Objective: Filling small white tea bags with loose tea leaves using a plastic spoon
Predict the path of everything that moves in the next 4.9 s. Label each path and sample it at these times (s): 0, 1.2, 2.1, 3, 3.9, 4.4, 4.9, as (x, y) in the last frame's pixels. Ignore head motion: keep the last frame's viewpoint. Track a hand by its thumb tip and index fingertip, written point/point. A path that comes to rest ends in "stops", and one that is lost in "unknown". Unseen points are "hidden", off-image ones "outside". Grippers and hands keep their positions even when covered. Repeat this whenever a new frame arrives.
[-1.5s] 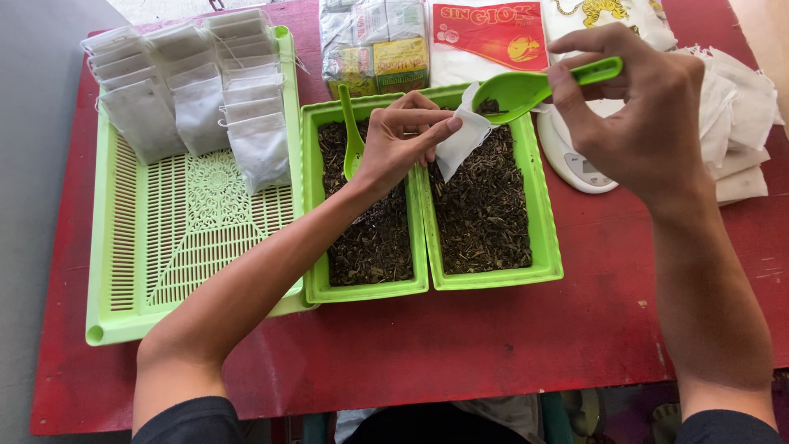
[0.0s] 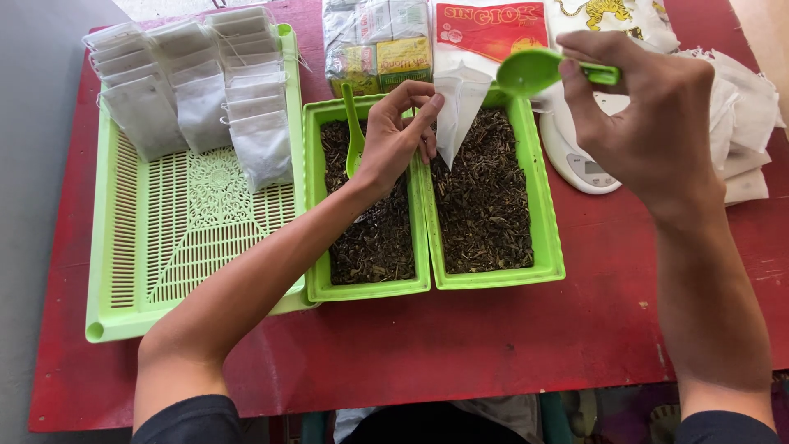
green plastic spoon: (555, 70) (520, 112) (576, 61) (536, 72) (513, 128) (514, 130) (549, 95)
small white tea bag: (459, 113) (460, 115) (469, 112) (471, 123) (459, 115) (460, 117) (471, 114)
left hand: (442, 101)/(441, 100) (444, 103)/(444, 105) (451, 113)/(455, 110) (456, 117)/(458, 115) (443, 105)/(440, 109) (447, 111)/(440, 113) (455, 123)/(454, 116)
right hand: (568, 61)/(561, 42) (528, 103)/(520, 94) (598, 29)/(596, 28) (551, 64)/(549, 55) (517, 112)/(512, 91) (521, 118)/(513, 102) (557, 73)/(554, 55)

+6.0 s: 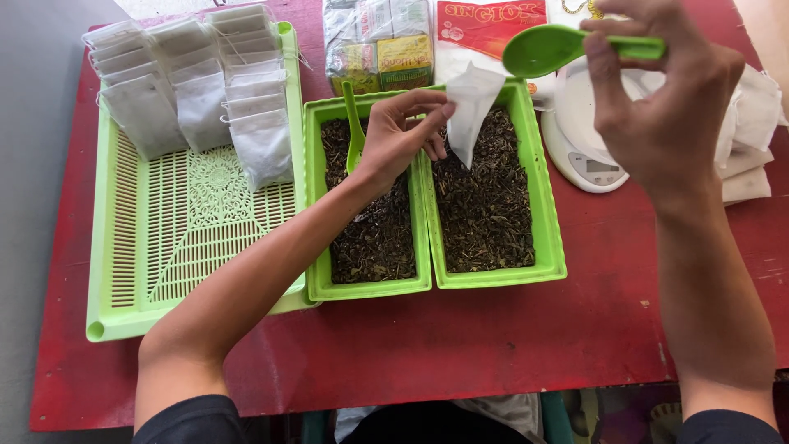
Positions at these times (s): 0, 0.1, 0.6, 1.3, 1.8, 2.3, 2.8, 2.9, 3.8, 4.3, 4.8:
green plastic spoon: (576, 44) (579, 60) (493, 149) stops
small white tea bag: (471, 110) (465, 108) (451, 104) (471, 67) (463, 67) (457, 81) (461, 77) (467, 84) (469, 80) (468, 86) (475, 79)
left hand: (453, 113)/(456, 106) (448, 105)/(449, 100) (432, 96)/(438, 91) (438, 102)/(447, 100) (459, 119)/(453, 109) (450, 104)/(452, 107) (441, 105)/(442, 125) (449, 109)/(449, 129) (455, 114)/(448, 113) (455, 116)/(455, 118) (468, 130)/(463, 109)
right hand: (594, 28)/(598, 12) (585, 30)/(622, 2) (508, 113)/(511, 83) (498, 86)/(509, 88) (473, 109)/(492, 90) (468, 126)/(488, 111) (471, 121)/(483, 96) (467, 126)/(468, 96) (476, 118)/(477, 90) (471, 124)/(468, 113) (474, 122)/(473, 104)

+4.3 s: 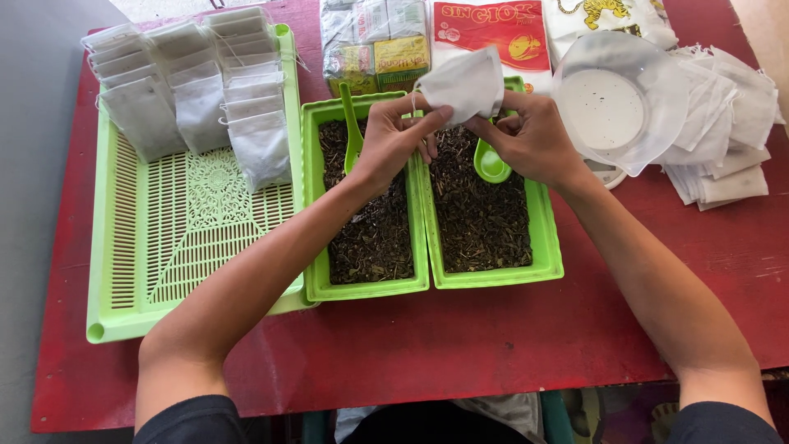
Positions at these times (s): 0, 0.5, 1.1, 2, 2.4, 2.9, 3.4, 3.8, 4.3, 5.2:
left hand: (449, 117)/(450, 118) (462, 130)/(458, 109) (453, 119)/(456, 120) (450, 118)/(445, 106) (454, 121)/(453, 117) (464, 126)/(454, 119) (457, 128)/(457, 115) (457, 127)/(454, 115) (458, 130)/(455, 118) (453, 125)/(453, 112)

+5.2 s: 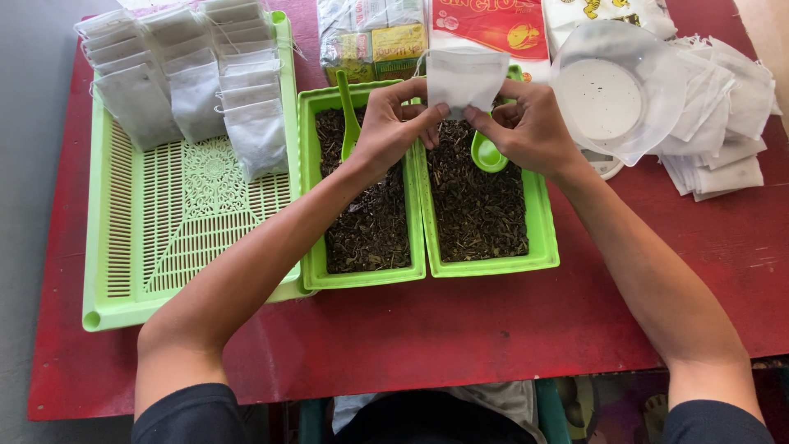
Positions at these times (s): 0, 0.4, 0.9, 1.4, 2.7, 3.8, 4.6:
small white tea bag: (465, 81) (470, 73) (470, 64) (465, 57) (468, 70) (454, 75) (463, 109)
left hand: (451, 111)/(451, 99) (452, 108)/(454, 113) (458, 112)/(451, 104) (448, 97)/(452, 100) (457, 114)/(451, 104) (443, 100)/(437, 78) (459, 118)/(442, 101)
right hand: (464, 116)/(459, 95) (466, 109)/(461, 97) (462, 113)/(461, 104) (461, 114)/(466, 92) (464, 110)/(460, 86) (472, 104)/(492, 100) (470, 124)/(466, 109)

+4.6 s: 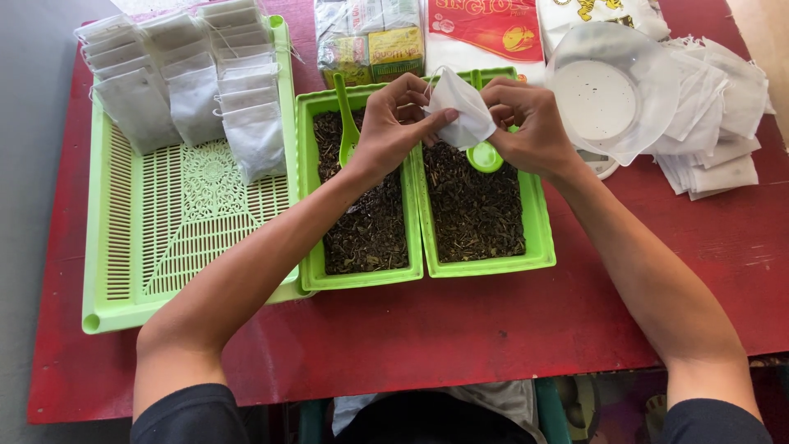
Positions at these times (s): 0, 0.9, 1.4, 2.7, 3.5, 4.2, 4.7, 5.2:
green plastic spoon: (482, 146) (482, 146) (482, 146) (482, 146) (482, 146) (482, 146) (482, 146) (512, 122)
small white tea bag: (459, 110) (445, 110) (455, 106) (443, 88) (455, 95) (456, 103) (446, 97) (441, 93)
left hand: (454, 119)/(438, 102) (449, 110)/(438, 99) (445, 100)/(422, 84) (442, 104)/(444, 101) (441, 98)/(445, 92) (439, 101)/(444, 95) (429, 89)/(434, 84) (422, 83)/(430, 79)
right hand: (466, 124)/(461, 110) (480, 128)/(458, 116) (463, 115)/(472, 115) (459, 120)/(459, 90) (466, 111)/(485, 95) (456, 127)/(469, 83) (466, 129)/(474, 77) (519, 104)/(503, 81)

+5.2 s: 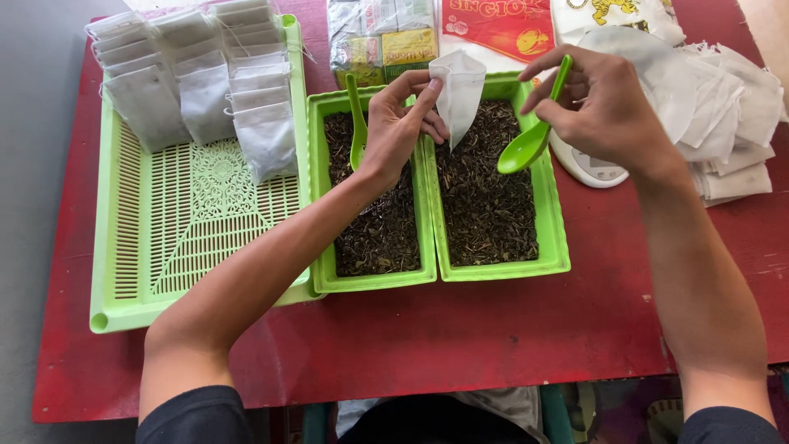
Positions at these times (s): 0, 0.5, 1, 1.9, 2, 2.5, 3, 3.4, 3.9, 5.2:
green plastic spoon: (542, 127) (507, 186) (505, 188) (505, 144) (518, 122) (545, 75) (565, 73) (546, 100) (537, 93) (580, 51)
small white tea bag: (459, 95) (458, 96) (456, 92) (443, 74) (446, 74) (454, 83) (462, 95) (463, 97) (463, 97) (474, 117)
left hand: (440, 85)/(448, 81) (442, 86)/(449, 82) (440, 87)/(447, 76) (426, 80)/(432, 64) (429, 81)/(434, 65) (436, 85)/(444, 73) (447, 94)/(448, 88) (448, 94)/(450, 89) (448, 94)/(450, 92) (461, 112)/(464, 98)
right hand: (539, 107)/(523, 84) (507, 203)/(478, 181) (517, 204)/(491, 200) (506, 147)/(497, 142) (514, 120)/(516, 120) (533, 84)/(534, 67) (562, 39)/(567, 58) (544, 70)/(546, 46) (529, 67)/(539, 56) (611, 9)/(604, 26)

